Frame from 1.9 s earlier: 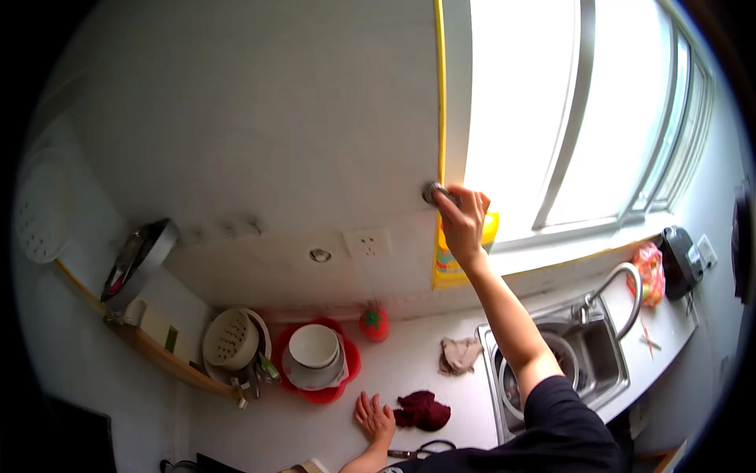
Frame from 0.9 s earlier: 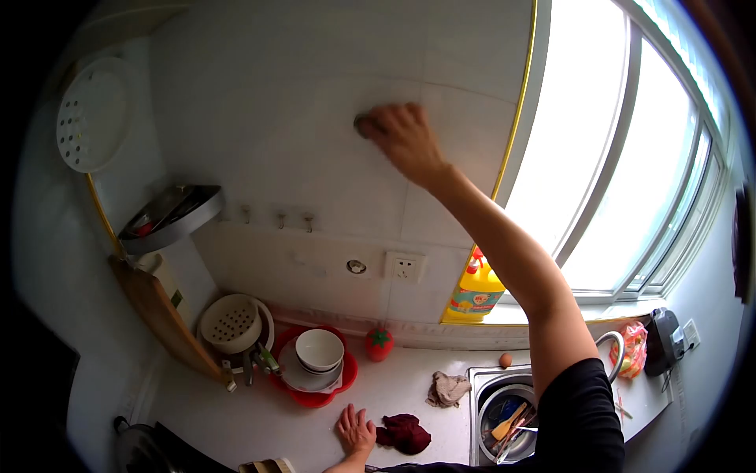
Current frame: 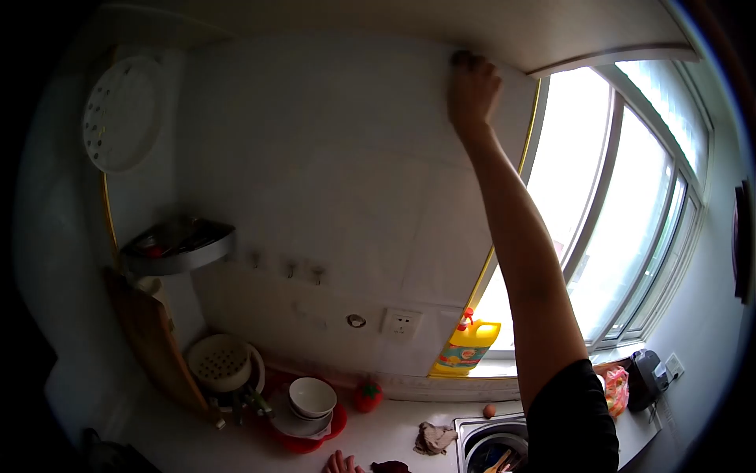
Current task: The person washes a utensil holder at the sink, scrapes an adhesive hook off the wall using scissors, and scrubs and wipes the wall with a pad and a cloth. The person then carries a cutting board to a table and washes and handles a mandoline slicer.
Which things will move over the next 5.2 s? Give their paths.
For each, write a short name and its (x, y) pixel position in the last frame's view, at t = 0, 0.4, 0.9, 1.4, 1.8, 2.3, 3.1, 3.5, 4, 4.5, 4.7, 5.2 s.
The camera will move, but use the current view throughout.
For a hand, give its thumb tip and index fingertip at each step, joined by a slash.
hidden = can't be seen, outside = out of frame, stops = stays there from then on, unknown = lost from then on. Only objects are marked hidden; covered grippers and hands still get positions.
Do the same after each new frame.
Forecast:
silver-grey scouring pad: (463, 59) (400, 41) (381, 37) (271, 55) (388, 88) (270, 142) (339, 256) (325, 264) (323, 286) (321, 303) (291, 305) (250, 302)
right hand: (459, 70)/(463, 58) (402, 52)/(404, 40) (383, 51)/(383, 36) (279, 71)/(274, 57) (389, 107)/(389, 89) (279, 162)/(278, 138) (342, 283)/(338, 260) (335, 282)/(324, 264) (324, 310)/(321, 289) (323, 327)/(320, 306) (295, 329)/(292, 308) (261, 318)/(249, 300)

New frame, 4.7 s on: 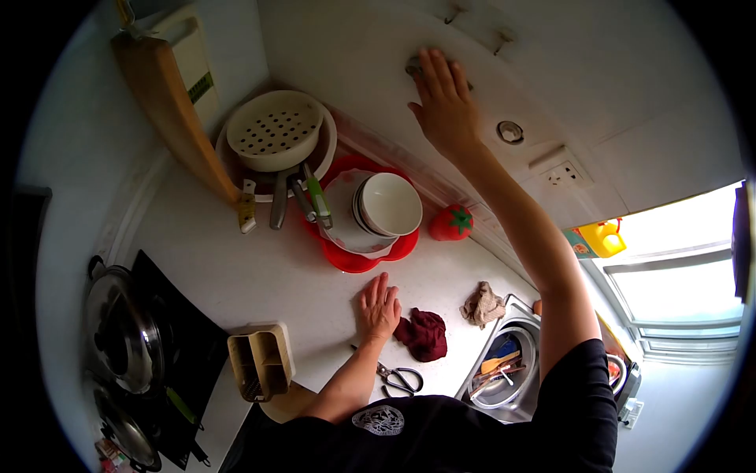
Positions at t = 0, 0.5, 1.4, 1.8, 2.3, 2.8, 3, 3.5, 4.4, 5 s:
silver-grey scouring pad: (419, 67) (348, 47) (314, 5) (484, 97) (297, 9) (541, 131) (463, 77) (475, 78) (476, 156) (442, 168)
right hand: (411, 105)/(419, 72) (358, 75)/(348, 44) (326, 41)/(327, 8) (471, 128)/(478, 95) (309, 40)/(307, 10) (519, 158)/(535, 129) (458, 122)/(469, 90) (461, 124)/(472, 89) (466, 189)/(475, 159) (445, 194)/(449, 164)

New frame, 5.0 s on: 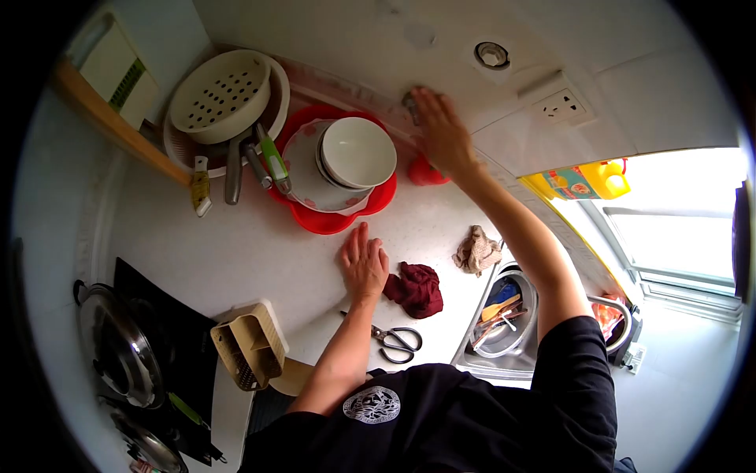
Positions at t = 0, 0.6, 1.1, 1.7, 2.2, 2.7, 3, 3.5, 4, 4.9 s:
silver-grey scouring pad: (413, 104) (369, 78) (334, 71) (316, 63) (311, 58) (311, 62) outside outside (256, 42) (496, 285)
right hand: (421, 134)/(422, 99) (377, 107)/(374, 79) (350, 89)/(330, 74) (338, 70)/(313, 49) (329, 62)/(310, 41) (327, 64)/(310, 43) outside outside (276, 50)/(262, 42) (507, 298)/(497, 277)

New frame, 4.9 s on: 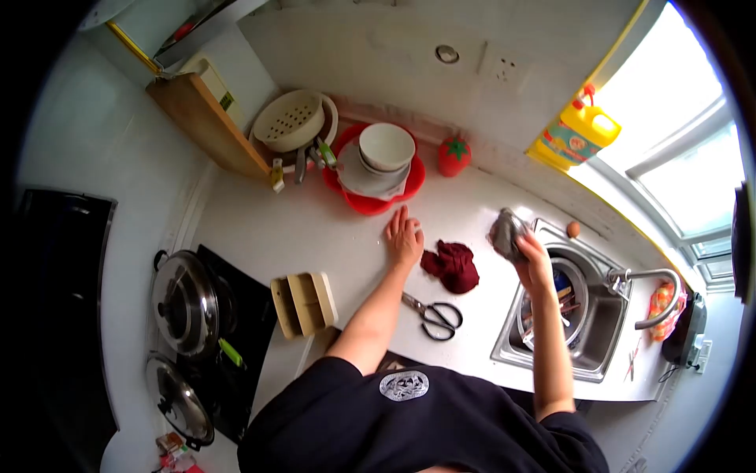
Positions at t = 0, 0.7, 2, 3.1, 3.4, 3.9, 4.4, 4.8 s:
silver-grey scouring pad: (509, 235) (565, 329) (552, 330) stops
dark red cloth: (452, 266) (452, 266) (498, 289) outside outside outside hidden hidden
left hand: (418, 231)/(415, 224) (451, 331)/(454, 323) (498, 307)/(500, 286) (369, 246)/(355, 232) stops
right hand: (516, 240)/(507, 225) (574, 324)/(562, 315) (525, 334)/(528, 317) outside (417, 4)/outside outside unknown

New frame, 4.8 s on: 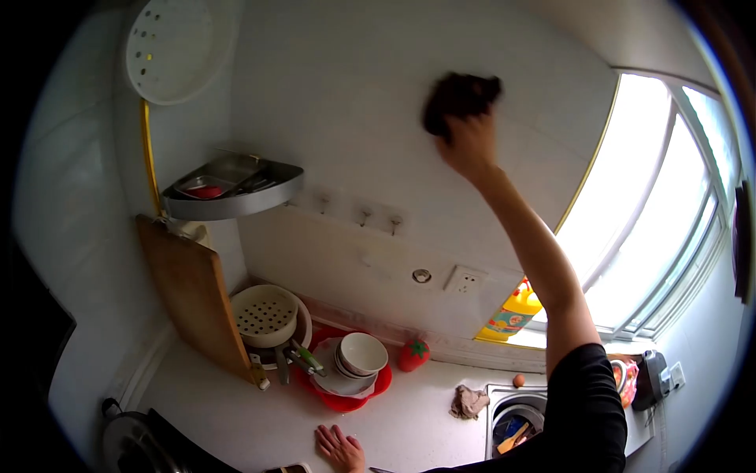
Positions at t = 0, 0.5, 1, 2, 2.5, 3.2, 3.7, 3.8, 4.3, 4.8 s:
dark red cloth: (458, 102) (332, 21) (600, 85) (483, 116) (483, 254) (520, 247) (462, 323) (451, 318) (428, 294) (446, 255)
right hand: (445, 136)/(442, 110) (337, 48)/(337, 28) (584, 90)/(595, 72) (470, 129)/(476, 110) (472, 270)/(479, 259) (519, 254)/(524, 246) (453, 335)/(455, 326) (447, 329)/(447, 323) (427, 307)/(428, 302) (439, 268)/(443, 253)

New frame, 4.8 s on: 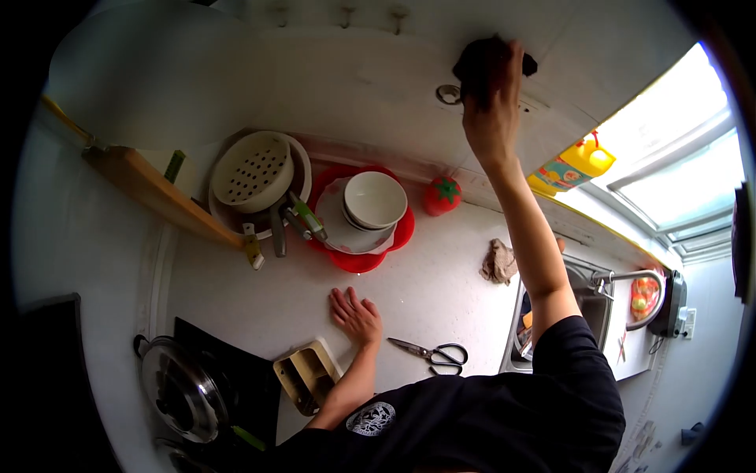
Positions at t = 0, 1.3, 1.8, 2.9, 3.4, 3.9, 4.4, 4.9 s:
dark red cloth: (489, 69) (218, 67) (163, 89) (210, 95) (173, 92) (214, 126) (429, 237) (477, 345)
right hand: (477, 87)/(483, 64) (214, 78)/(207, 71) (167, 96)/(163, 88) (211, 109)/(204, 101) (177, 109)/(171, 94) (208, 128)/(203, 120) (419, 233)/(419, 217) (470, 341)/(469, 331)

